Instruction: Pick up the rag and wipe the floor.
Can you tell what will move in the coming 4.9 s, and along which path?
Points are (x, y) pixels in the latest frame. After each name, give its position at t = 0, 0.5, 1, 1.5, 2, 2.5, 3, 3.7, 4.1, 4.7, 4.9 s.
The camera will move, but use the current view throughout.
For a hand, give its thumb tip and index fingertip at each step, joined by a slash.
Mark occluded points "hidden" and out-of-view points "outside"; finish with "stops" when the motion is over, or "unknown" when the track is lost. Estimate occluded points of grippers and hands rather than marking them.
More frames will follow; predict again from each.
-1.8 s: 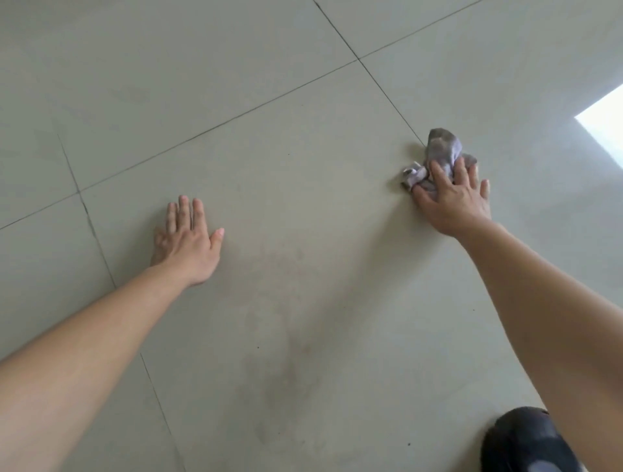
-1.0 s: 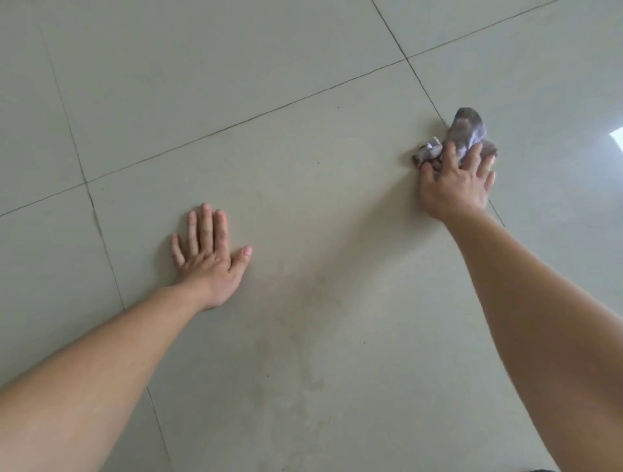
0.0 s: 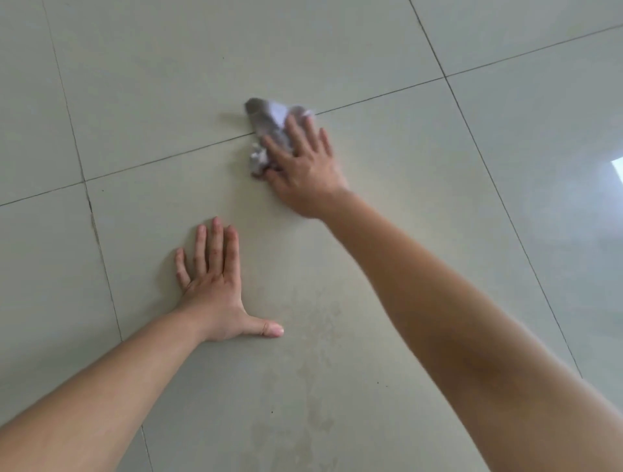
grey cloth rag: (276, 131) (462, 92) (416, 237) outside outside (593, 277) outside outside outside outside (528, 172)
left hand: (291, 331)/(227, 225) (289, 331)/(226, 224) (298, 295)/(231, 226) (445, 295)/(426, 238) (549, 359)/(500, 247) (563, 379)/(512, 243) (561, 370)/(505, 239) (542, 278)/(510, 233) outside/(597, 188) (482, 244)/(456, 153) (487, 249)/(459, 154)
right hand: (271, 170)/(269, 134) (439, 120)/(451, 100) (408, 270)/(410, 235) (603, 406)/outside outside (565, 306)/(570, 273) outside outside outside outside (534, 208)/(517, 182)

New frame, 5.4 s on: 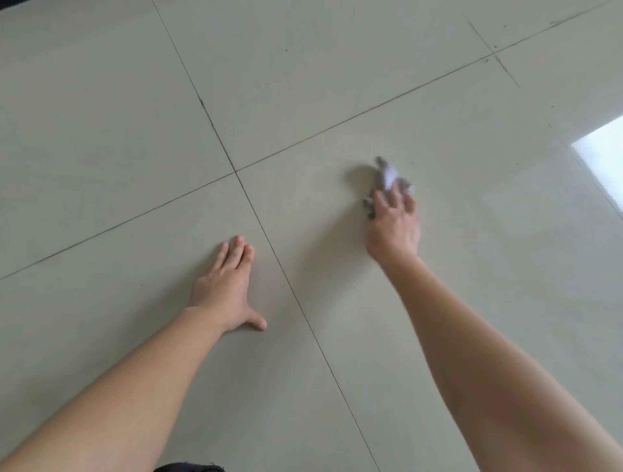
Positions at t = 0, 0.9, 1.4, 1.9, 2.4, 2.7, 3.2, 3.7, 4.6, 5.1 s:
grey cloth rag: (387, 185) (240, 178) (295, 206) (466, 202) (453, 155) (370, 143) (384, 116) (519, 140) (463, 112) (485, 81)
left hand: (270, 326)/(248, 240) (267, 323)/(247, 235) (270, 325)/(247, 234) (330, 271)/(269, 222) (395, 263)/(338, 179) (396, 260)/(337, 179) (396, 254)/(336, 177) (393, 259)/(341, 174) (437, 178)/(402, 157) (432, 181)/(399, 159)
right hand: (375, 210)/(373, 192) (260, 193)/(240, 183) (315, 234)/(292, 207) (464, 235)/(456, 205) (450, 182)/(467, 146) (388, 167)/(371, 135) (393, 135)/(384, 108) (539, 164)/(519, 131) (463, 132)/(456, 108) (485, 101)/(481, 81)

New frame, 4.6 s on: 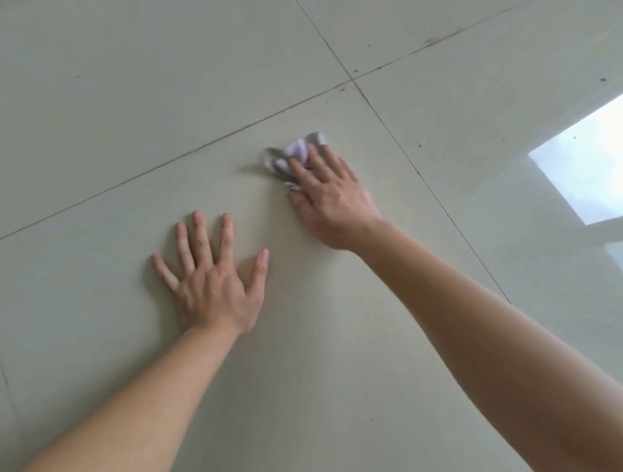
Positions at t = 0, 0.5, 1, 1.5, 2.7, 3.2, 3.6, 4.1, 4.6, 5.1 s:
grey cloth rag: (295, 160) (330, 116) (402, 249) (439, 257) (475, 316) (449, 420) outside (393, 345) outside outside
left hand: (260, 251)/(223, 219) (258, 254)/(223, 222) (255, 257)/(226, 220) (220, 396)/(221, 344) (241, 422)/(251, 369) (242, 424)/(250, 367) (250, 425)/(255, 367) (239, 428)/(246, 368) outside/(134, 430) outside/(62, 459)
right hand: (294, 187)/(291, 153) (329, 143)/(331, 115) (394, 281)/(399, 244) (437, 288)/(437, 252) (478, 354)/(480, 312) (468, 470)/(458, 416) outside/(444, 463) (397, 389)/(397, 341) outside outside

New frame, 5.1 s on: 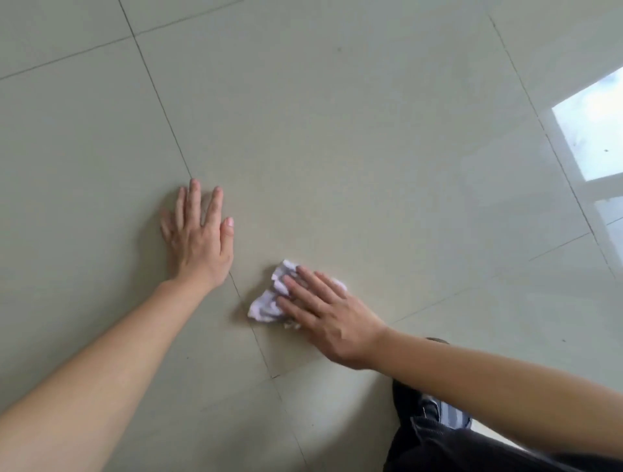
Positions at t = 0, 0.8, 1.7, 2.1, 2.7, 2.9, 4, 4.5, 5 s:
grey cloth rag: (282, 294) (276, 245) (228, 256) hidden hidden hidden hidden hidden hidden
left hand: (226, 220)/(213, 193) (187, 243)/(183, 218) (108, 346)/(121, 326) unknown
right hand: (303, 323)/(284, 293) (282, 274)/(268, 241) (264, 268)/(223, 247) unknown

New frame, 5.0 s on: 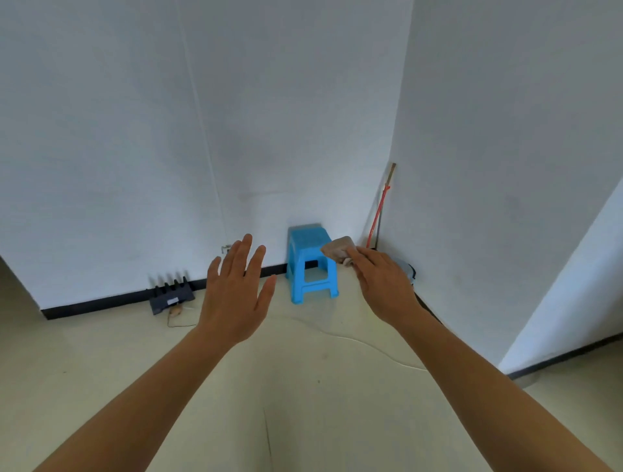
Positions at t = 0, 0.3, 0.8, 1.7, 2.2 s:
grey cloth rag: (340, 250) (326, 214) (337, 198) (322, 205) (315, 234)
left hand: (270, 278)/(260, 253) (267, 208)/(261, 198) (304, 185)/(300, 183) (297, 212)/(298, 211) (298, 243)/(301, 241)
right hand: (362, 276)/(353, 255) (334, 220)/(330, 208) (341, 195)/(339, 191) (323, 193)/(321, 193) (312, 245)/(311, 240)

